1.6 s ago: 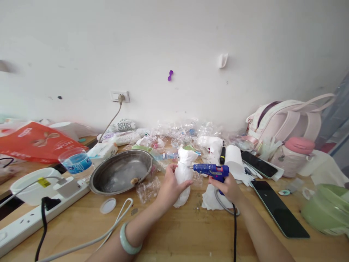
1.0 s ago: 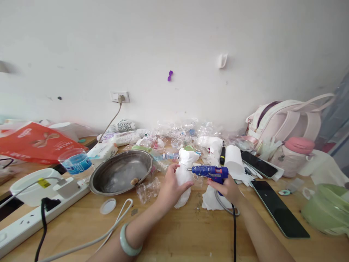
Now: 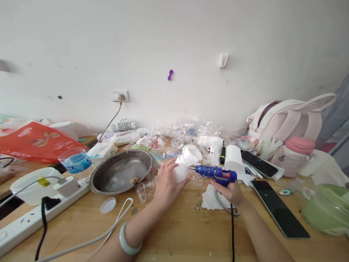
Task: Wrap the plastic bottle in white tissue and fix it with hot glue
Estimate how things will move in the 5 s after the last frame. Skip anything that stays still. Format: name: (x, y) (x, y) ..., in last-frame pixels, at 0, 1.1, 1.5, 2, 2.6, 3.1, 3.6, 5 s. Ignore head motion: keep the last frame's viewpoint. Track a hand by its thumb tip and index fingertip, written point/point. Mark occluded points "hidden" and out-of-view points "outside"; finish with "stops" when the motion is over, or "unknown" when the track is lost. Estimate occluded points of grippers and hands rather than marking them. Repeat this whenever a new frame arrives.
white tissue-wrapped bottle: (183, 167) (184, 168) (183, 170) (181, 168) (182, 169) (185, 171) (184, 171) (184, 181)
blue hot glue gun: (218, 175) (216, 176) (214, 179) (213, 181) (214, 182) (215, 182) (217, 177) (217, 169)
left hand: (186, 178)/(178, 165) (186, 178)/(182, 168) (185, 177)/(184, 170) (181, 176)/(185, 171) (183, 176)/(185, 171) (188, 180)/(182, 168) (191, 180)/(176, 165) (180, 167)/(186, 169)

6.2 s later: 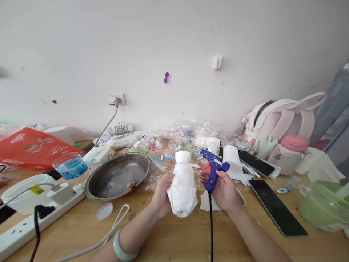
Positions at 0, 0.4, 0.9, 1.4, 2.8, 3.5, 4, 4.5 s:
white tissue-wrapped bottle: (183, 185) (183, 179) (180, 173) (177, 169) (181, 172) stops
blue hot glue gun: (215, 164) (216, 164) (218, 163) (218, 162) (220, 163) (219, 163) (222, 162) (216, 162)
left hand: (177, 175)/(187, 174) (179, 172)/(187, 171) (180, 172)/(181, 169) (180, 173)/(174, 168) (184, 175)/(178, 171) (186, 176)/(182, 172) stops
right hand: (215, 169)/(206, 165) (215, 169)/(207, 162) (218, 169)/(211, 160) (222, 167)/(212, 162) (218, 168)/(216, 166) (221, 170)/(215, 160) (222, 169)/(214, 162) (215, 167)/(210, 165)

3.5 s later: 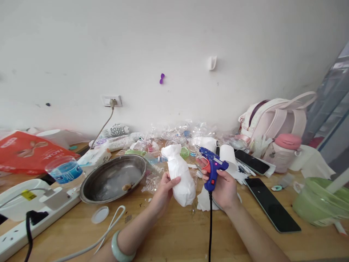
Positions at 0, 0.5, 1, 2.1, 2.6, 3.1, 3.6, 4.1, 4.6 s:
white tissue-wrapped bottle: (179, 175) (179, 175) (178, 174) (151, 159) (148, 160) (150, 162) stops
blue hot glue gun: (214, 162) (216, 162) (211, 162) (207, 172) (203, 178) stops
left hand: (181, 176)/(177, 173) (181, 176)/(177, 174) (179, 175)/(177, 172) (164, 169)/(150, 168) (165, 170)/(145, 168) (169, 173)/(146, 167) (169, 173)/(146, 167) (168, 172)/(145, 167) (164, 168)/(149, 169)
right hand: (216, 169)/(210, 159) (216, 168)/(208, 162) (209, 167)/(205, 165) (197, 181)/(198, 179) (194, 187)/(200, 189) (195, 187)/(198, 189) (195, 187)/(194, 186) (195, 187)/(195, 184) unknown

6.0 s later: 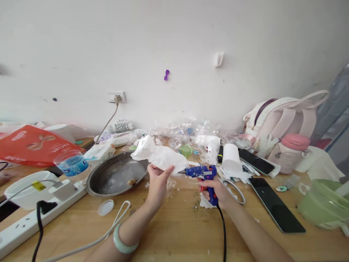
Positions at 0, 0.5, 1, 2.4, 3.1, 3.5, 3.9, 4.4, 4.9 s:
white tissue-wrapped bottle: (160, 156) (158, 155) (160, 157) (160, 160) (163, 158) (164, 156) (173, 159) (178, 161) (181, 162)
left hand: (171, 165)/(158, 165) (171, 165)/(156, 166) (167, 161)/(154, 166) (172, 163)/(156, 167) (172, 163)/(157, 164) (175, 165)/(162, 158) (182, 172)/(172, 161) (184, 175)/(175, 160) (184, 176)/(176, 160)

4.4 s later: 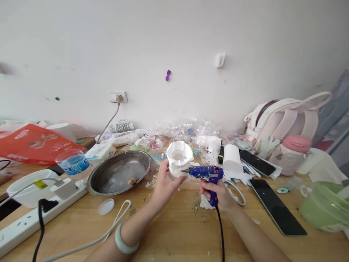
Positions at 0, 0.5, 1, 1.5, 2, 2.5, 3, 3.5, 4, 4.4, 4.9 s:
white tissue-wrapped bottle: (179, 161) (181, 162) (178, 161) (181, 165) (183, 170) (183, 169) (183, 168) (183, 166) (182, 166) (182, 166) (182, 169)
blue hot glue gun: (209, 174) (211, 173) (213, 172) stops
left hand: (184, 175)/(176, 160) (185, 176)/(176, 160) (185, 176)/(177, 161) (187, 179)/(181, 164) (189, 180)/(181, 165) (189, 179)/(177, 165) stops
right hand: (201, 183)/(202, 188) (202, 182)/(204, 187) (204, 181)/(206, 186) (205, 181)/(206, 185) (207, 179)/(207, 184) (204, 181)/(205, 185) (204, 180)/(206, 183) (202, 179)/(203, 183) stops

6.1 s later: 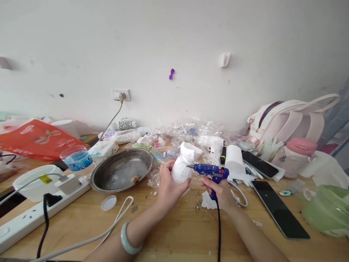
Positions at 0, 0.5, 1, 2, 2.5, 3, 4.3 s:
white tissue-wrapped bottle: (184, 166) (184, 165) (184, 166) (184, 167) (173, 158) (173, 158) (169, 160)
blue hot glue gun: (214, 172) (213, 172) (214, 175) (213, 175) (212, 178) (207, 183) (211, 170)
left hand: (187, 179)/(174, 163) (186, 177)/(174, 162) (187, 178)/(176, 163) (188, 178)/(176, 164) (173, 165)/(171, 156) (174, 169)/(170, 156) (164, 161)/(167, 155)
right hand: (202, 177)/(203, 183) (202, 177)/(202, 183) (201, 179)/(202, 185) (201, 178)/(202, 184) (202, 183)/(206, 183) (203, 189)/(203, 183) (206, 176)/(206, 176)

